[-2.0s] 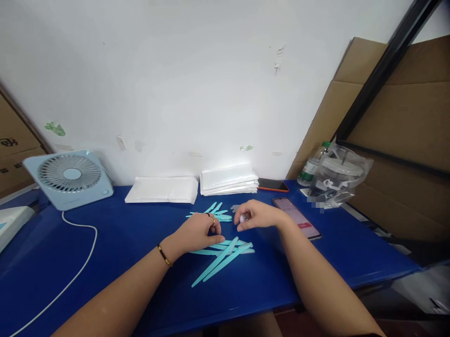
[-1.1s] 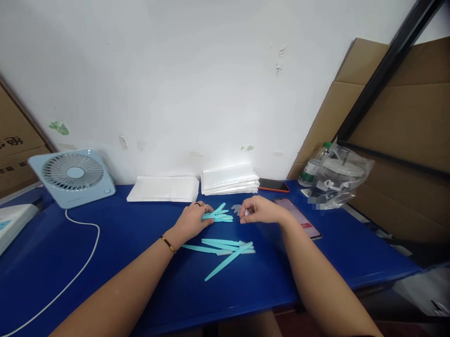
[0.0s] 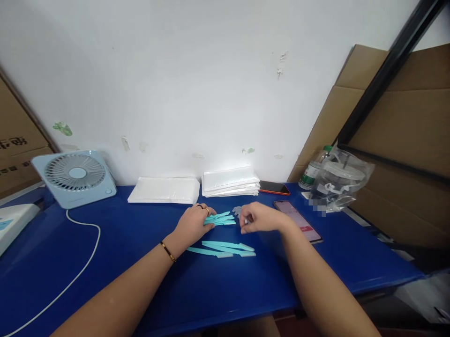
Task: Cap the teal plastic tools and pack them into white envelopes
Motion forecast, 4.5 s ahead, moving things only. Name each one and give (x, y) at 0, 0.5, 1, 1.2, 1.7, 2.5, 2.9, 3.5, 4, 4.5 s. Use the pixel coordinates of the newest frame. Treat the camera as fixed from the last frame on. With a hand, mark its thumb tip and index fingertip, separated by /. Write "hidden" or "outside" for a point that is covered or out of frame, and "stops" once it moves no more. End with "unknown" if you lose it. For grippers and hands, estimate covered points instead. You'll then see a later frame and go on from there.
teal plastic tool: (224, 244) (223, 222) hidden hidden hidden hidden hidden hidden hidden hidden
teal plastic tool: (230, 250) (230, 250) (230, 250) (221, 248) (216, 222) hidden hidden hidden hidden hidden
teal plastic tool: (209, 253) (209, 253) (209, 253) (209, 253) (209, 253) (209, 253) (209, 253) (209, 253) (210, 228) (213, 218)
teal plastic tool: hidden hidden hidden hidden hidden (217, 213) (208, 210) (211, 212) (211, 252) (212, 252)
left hand: (214, 224)/(216, 216) (221, 226)/(218, 228) (216, 225)/(218, 212) (218, 219)/(219, 205) (214, 220)/(212, 215) (210, 218)/(207, 221) (208, 210)/(206, 214) (211, 213)/(209, 217) (207, 230)/(211, 224) (215, 217)/(212, 224)
right hand: (244, 233)/(243, 229) (235, 228)/(234, 226) (252, 251)/(247, 239) (248, 249)/(244, 246) (246, 214)/(245, 212) (235, 209)/(234, 207) (237, 205)/(237, 201) (227, 215)/(226, 211) (235, 237)/(234, 235) (257, 227)/(252, 227)

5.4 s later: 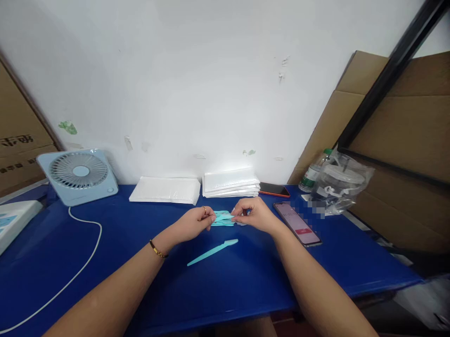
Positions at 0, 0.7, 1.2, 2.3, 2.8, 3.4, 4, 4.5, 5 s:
teal plastic tool: (220, 217) (219, 251) (219, 251) (219, 251) (219, 251) (219, 251) (219, 251) hidden hidden
teal plastic tool: hidden hidden (214, 217) (217, 214) (222, 248) (223, 251) (223, 251) hidden hidden
left hand: (218, 217)/(212, 224) (206, 224)/(206, 220) (207, 222)/(205, 222) (213, 214)/(205, 222) (216, 232)/(211, 237) (214, 218)/(213, 221) (224, 237)/(220, 236) (224, 255)/(219, 245) (211, 230)/(207, 232)
right hand: (231, 220)/(233, 218) (250, 226)/(247, 225) (249, 221)/(246, 219) (242, 218)/(240, 222) (256, 223)/(252, 217) (249, 219)/(243, 218) (238, 232)/(235, 231) (249, 224)/(243, 221) (247, 228)/(243, 224)

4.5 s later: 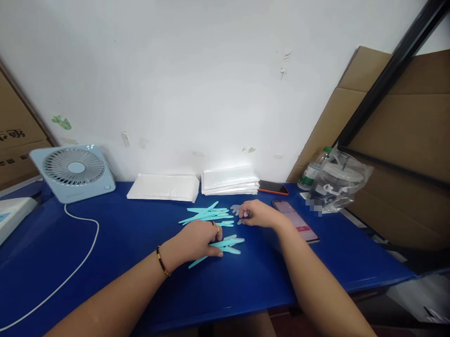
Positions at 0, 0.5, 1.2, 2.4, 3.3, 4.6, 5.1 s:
left hand: (223, 252)/(218, 243) (210, 227)/(206, 230) (212, 214)/(208, 216) (213, 220)/(210, 223) (216, 228)/(213, 231) (209, 214)/(207, 218) (210, 214)/(207, 217)
right hand: (248, 222)/(242, 218) (246, 225)/(242, 222) (245, 206)/(243, 209) (247, 218)/(245, 214) (241, 222)/(239, 221) (241, 209)/(245, 211) (238, 213)/(242, 213)

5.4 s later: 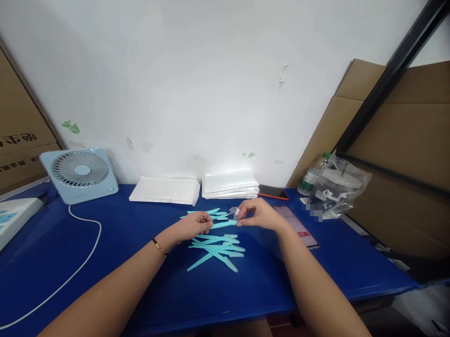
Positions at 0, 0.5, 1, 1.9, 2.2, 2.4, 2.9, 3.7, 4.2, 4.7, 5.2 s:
left hand: (214, 226)/(211, 230) (209, 220)/(208, 219) (209, 214)/(209, 218) (213, 213)/(212, 219) (213, 221)/(213, 220) (210, 219)/(210, 223) (211, 222)/(215, 226) (221, 225)/(221, 217) (222, 226)/(223, 217) (210, 216)/(217, 216) (211, 215)/(218, 215)
right hand: (239, 224)/(240, 219) (245, 219)/(242, 219) (239, 215)/(237, 214) (233, 216)/(232, 216) (239, 216)/(237, 214) (237, 217)/(235, 217) (231, 223)/(230, 222) (234, 216)/(232, 216) (234, 214)/(231, 215) (233, 211)/(231, 210) (225, 214)/(223, 216)

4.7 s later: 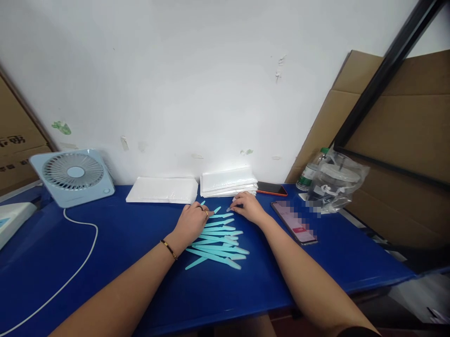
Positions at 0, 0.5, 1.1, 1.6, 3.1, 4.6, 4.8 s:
bunch of teal plastic tools: (219, 242) (219, 242) (219, 242) (219, 242) (217, 241) (205, 225) (198, 215)
left hand: (208, 215)/(215, 215) (210, 214)/(217, 214) (200, 210)/(202, 214) (207, 211)/(210, 215) (202, 214)/(209, 219) (219, 224)/(217, 223) (217, 212)/(218, 209)
right hand: (232, 209)/(230, 208) (223, 213)/(221, 215) (237, 209)/(235, 208) (232, 210)/(228, 209) (226, 216)/(221, 215) (217, 215)/(212, 217) (198, 208)/(194, 195)

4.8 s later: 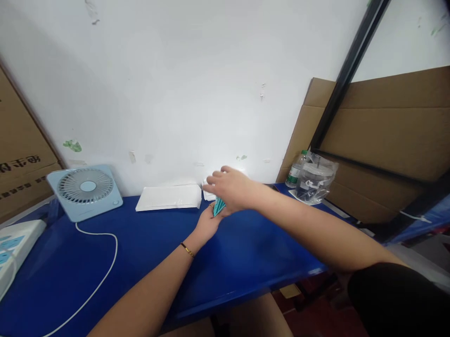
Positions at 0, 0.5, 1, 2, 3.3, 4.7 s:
bunch of teal plastic tools: (219, 206) (217, 197) (217, 201) (217, 212) (226, 222) (235, 198)
teal plastic tool: hidden (251, 240) (267, 245) hidden hidden hidden
left hand: (225, 209)/(225, 207) (221, 206)/(218, 210) (225, 207)/(225, 213) (227, 216)/(226, 211) (218, 217)/(219, 220) (181, 197)/(184, 195)
right hand: (212, 204)/(208, 194) (239, 202)/(242, 203) (250, 235)/(244, 226) (214, 195)/(208, 197) (225, 234)/(228, 231) (238, 205)/(237, 203)

